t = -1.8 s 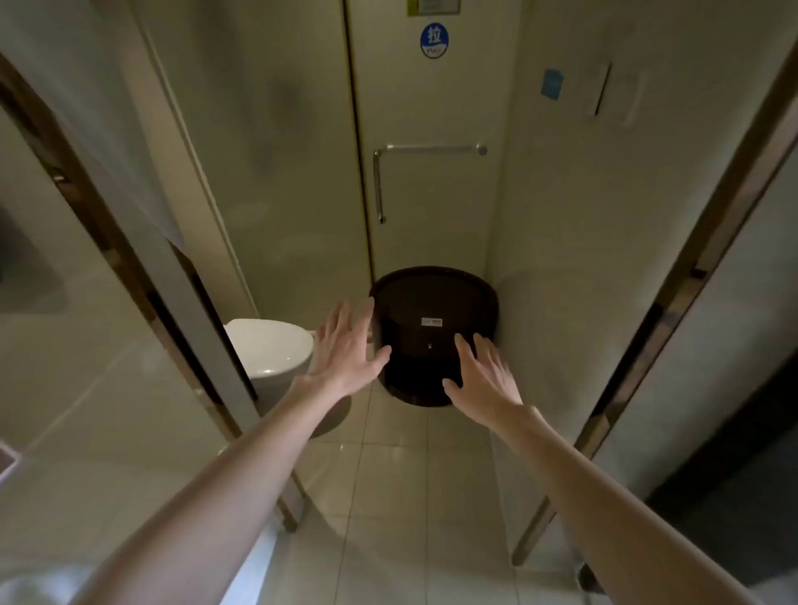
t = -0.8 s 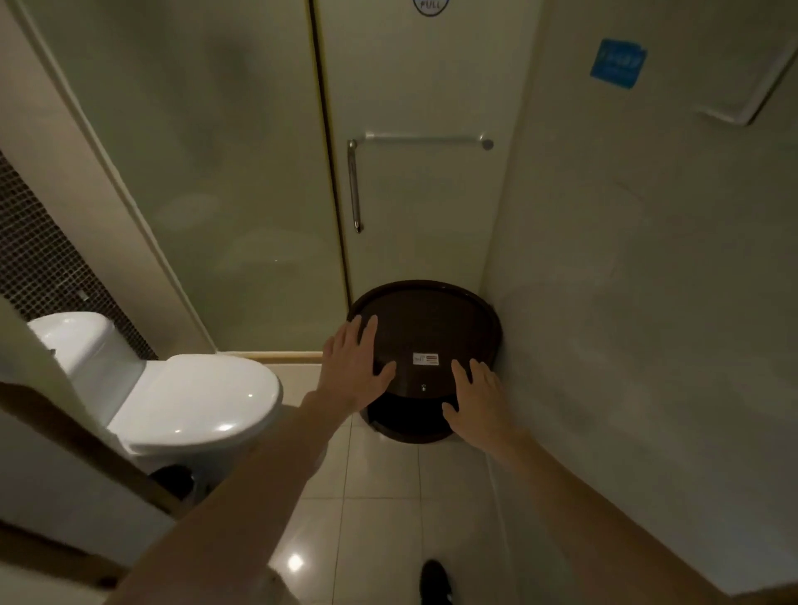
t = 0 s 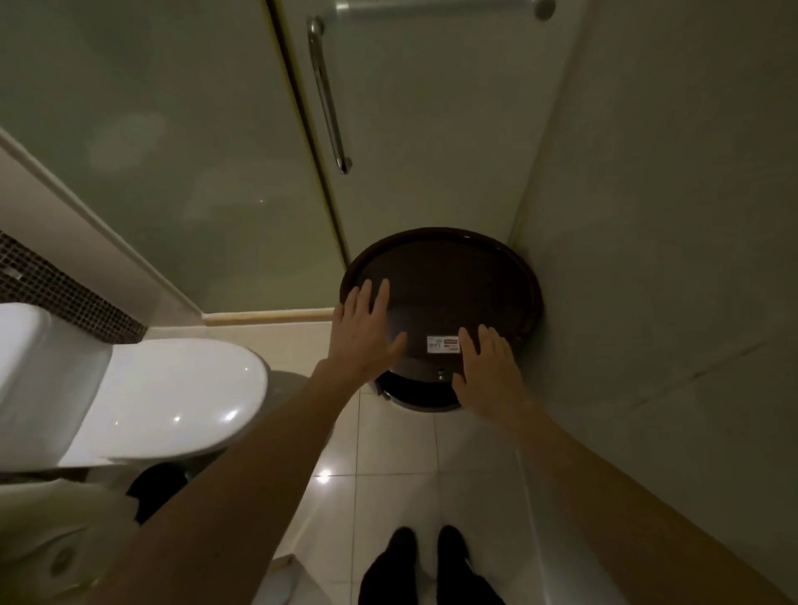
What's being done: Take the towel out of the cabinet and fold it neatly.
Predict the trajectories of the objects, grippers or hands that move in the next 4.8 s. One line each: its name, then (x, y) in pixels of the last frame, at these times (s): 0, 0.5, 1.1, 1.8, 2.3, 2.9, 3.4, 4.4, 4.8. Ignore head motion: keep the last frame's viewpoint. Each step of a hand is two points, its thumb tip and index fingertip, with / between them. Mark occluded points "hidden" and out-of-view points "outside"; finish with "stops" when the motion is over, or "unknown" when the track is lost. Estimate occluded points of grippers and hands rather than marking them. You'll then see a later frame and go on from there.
dark wooden drawer: (436, 372) (436, 372) (436, 372) (431, 375) (431, 394) (433, 414) (434, 436) (432, 451) (431, 458)
left hand: (406, 329)/(383, 277) (422, 345)/(416, 305) (438, 344)/(438, 319) stops
right hand: (453, 371)/(464, 326) (448, 383)/(455, 350) (441, 388)/(438, 373) (437, 377)/(439, 378) (438, 396)/(440, 400) (438, 420)/(440, 423) (442, 443)/(445, 447) (454, 467)/(450, 466) (454, 473)/(450, 472)

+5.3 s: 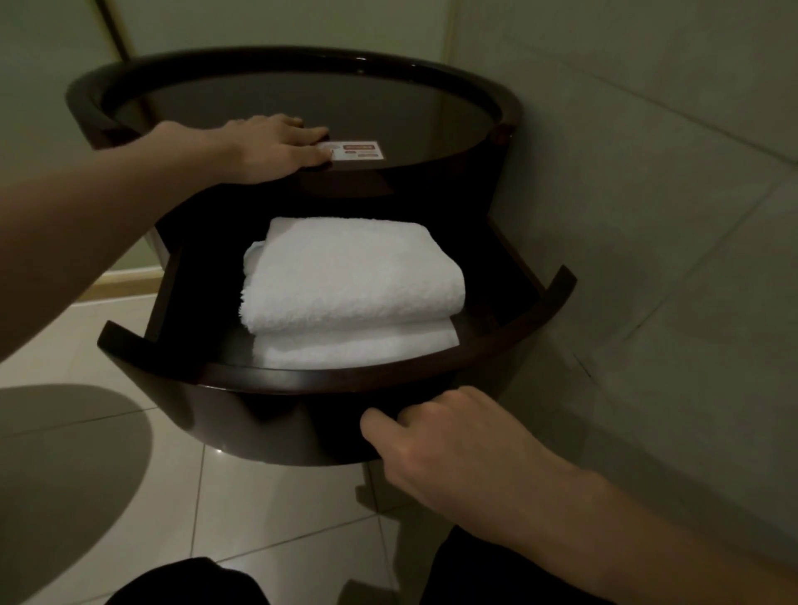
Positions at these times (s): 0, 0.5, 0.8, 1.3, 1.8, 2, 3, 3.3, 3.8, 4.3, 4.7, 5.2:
dark wooden drawer: (337, 405) (360, 398) stops
white towel: (352, 274) (352, 274) (352, 274) (349, 269) (338, 222) (333, 176) (309, 93) (317, 101) (320, 108) (322, 124) stops
white towel: (355, 344) (355, 344) (355, 344) (355, 344) (355, 344) (355, 344) (355, 344) (355, 344) (355, 344) (355, 344) (353, 331) (329, 224)
left hand: (330, 151)/(323, 128) (324, 152)/(328, 132) (321, 185)/(338, 165) (341, 335)/(361, 256) (320, 261)/(346, 191) (293, 169)/(319, 113) (295, 126)/(298, 79) (318, 106)/(313, 57) (322, 122)/(324, 81) (353, 320)/(372, 288) (346, 357)/(391, 300) (315, 223)/(338, 206)
right hand: (419, 461)/(405, 446) (356, 428)/(380, 421) (343, 278)/(344, 249) (383, 320)/(349, 268) (367, 231)/(339, 207) (359, 143)/(344, 124) (339, 106)/(316, 76) (331, 96)/(323, 58) (335, 115)/(335, 79) (343, 227)/(355, 232) (362, 304)/(332, 300) (351, 282)/(355, 222)

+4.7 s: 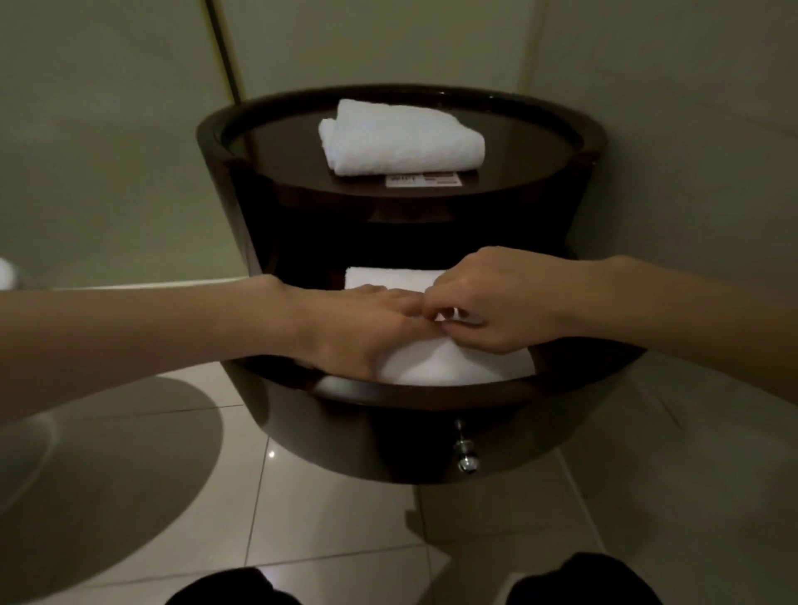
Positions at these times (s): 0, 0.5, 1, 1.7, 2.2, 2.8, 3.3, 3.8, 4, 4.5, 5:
white towel: (430, 349) (418, 237) (439, 157) outside (404, 85) (399, 104) (409, 103) stops
white towel: hidden (434, 340) (434, 340) (434, 340) (434, 340) (434, 340) (434, 340) (434, 340) (448, 357) (435, 339) (416, 281)
left hand: (417, 375)/(464, 322) (398, 244)/(421, 229) (415, 167)/(419, 108) outside (390, 127)/(392, 81) (411, 120)/(396, 78) (408, 173)/(417, 174) (429, 385)/(467, 336) (424, 380)/(471, 326) (426, 331)/(442, 319) (450, 229)/(443, 215)
right hand: (438, 324)/(408, 318) (434, 302)/(436, 244) (471, 140)/(465, 118) outside (426, 123)/(423, 91) (410, 119)/(409, 82) (440, 129)/(432, 127) (437, 279)/(449, 282) (438, 313)/(437, 309) (448, 317)/(461, 312) (442, 246)/(447, 231)

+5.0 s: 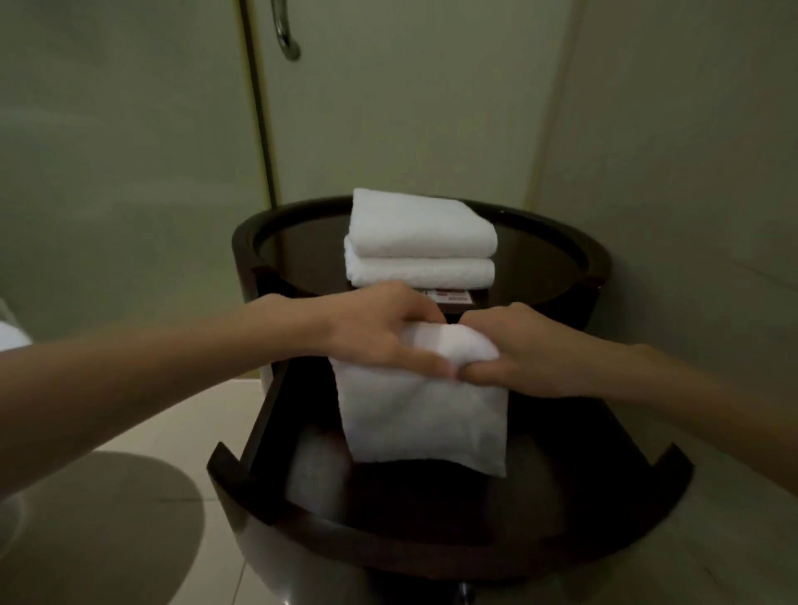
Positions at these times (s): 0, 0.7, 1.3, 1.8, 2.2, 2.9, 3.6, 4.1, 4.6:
dark wooden drawer: (436, 530) (436, 530) (436, 530) (436, 530) (436, 530) (436, 530) (426, 563) (428, 534) (426, 480)
white towel: (424, 397) (437, 238) (435, 105) (432, 201) (433, 206) stops
left hand: (459, 364)/(453, 341) (409, 186)/(409, 153) (397, 84)/(404, 44) (417, 218)/(418, 189) (435, 221)/(445, 183) (434, 224)/(439, 193) stops
right hand: (451, 372)/(457, 355) (470, 175)/(469, 159) (466, 79)/(461, 56) (466, 225)/(457, 201) (454, 221)/(443, 186) (470, 375)/(456, 334) (492, 554)/(468, 478) (479, 533)/(472, 457) (464, 461)/(457, 400)

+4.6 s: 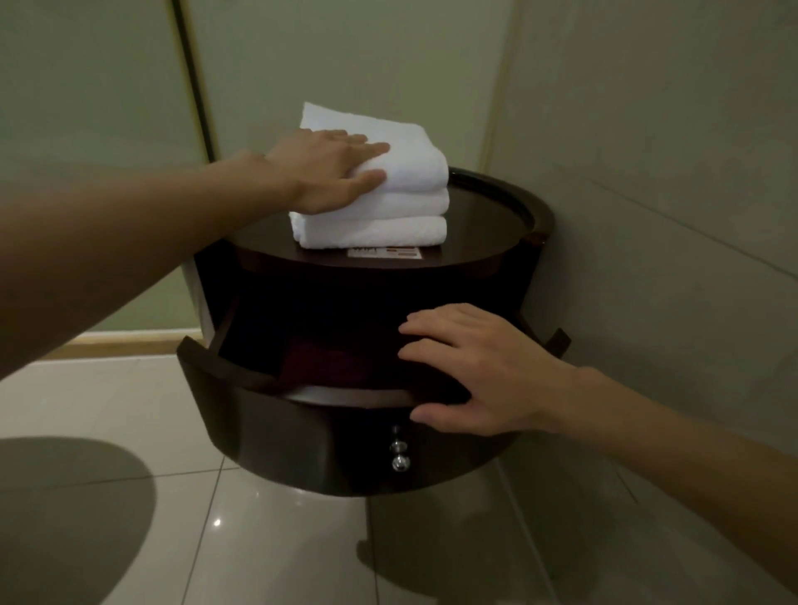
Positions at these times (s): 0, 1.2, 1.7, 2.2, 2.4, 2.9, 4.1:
dark wooden drawer: (374, 427) (365, 344) (364, 324) (358, 319) stops
white towel: (370, 231) (370, 231) (370, 231) (370, 231) (369, 225) (374, 217) outside
white towel: (380, 203) (380, 203) (380, 203) (380, 203) (370, 197) (378, 190) outside
white towel: (387, 156) (387, 156) (387, 156) (387, 156) (374, 149) (379, 145) outside
left hand: (379, 173)/(385, 142) (378, 171)/(386, 141) (379, 173)/(388, 141) (365, 209)/(368, 129) (356, 247)/(365, 142) (347, 227)/(372, 120) outside
right hand: (410, 405)/(404, 350) (389, 310)/(397, 257) (393, 298)/(403, 260) (404, 249)/(390, 211) (412, 239)/(386, 168) (408, 230)/(395, 161) outside

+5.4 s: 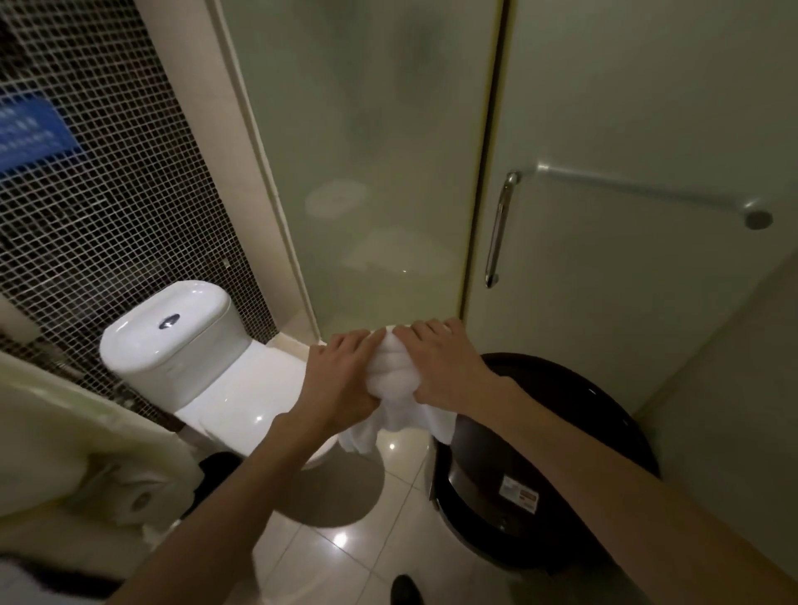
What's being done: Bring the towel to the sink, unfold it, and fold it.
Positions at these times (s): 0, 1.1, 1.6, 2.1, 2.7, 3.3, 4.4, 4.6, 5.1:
white towel: (394, 397) (239, 396) (199, 553) outside outside outside hidden hidden hidden
white towel: (393, 372) (218, 377) (167, 553) outside outside hidden hidden hidden hidden
white towel: (391, 347) (201, 361) (135, 539) outside outside hidden hidden hidden hidden
left hand: (375, 393)/(377, 333) (229, 398)/(191, 364) (196, 543)/(112, 574) outside outside unknown
right hand: (410, 392)/(402, 337) (257, 378)/(210, 362) (210, 522)/(113, 562) outside outside unknown

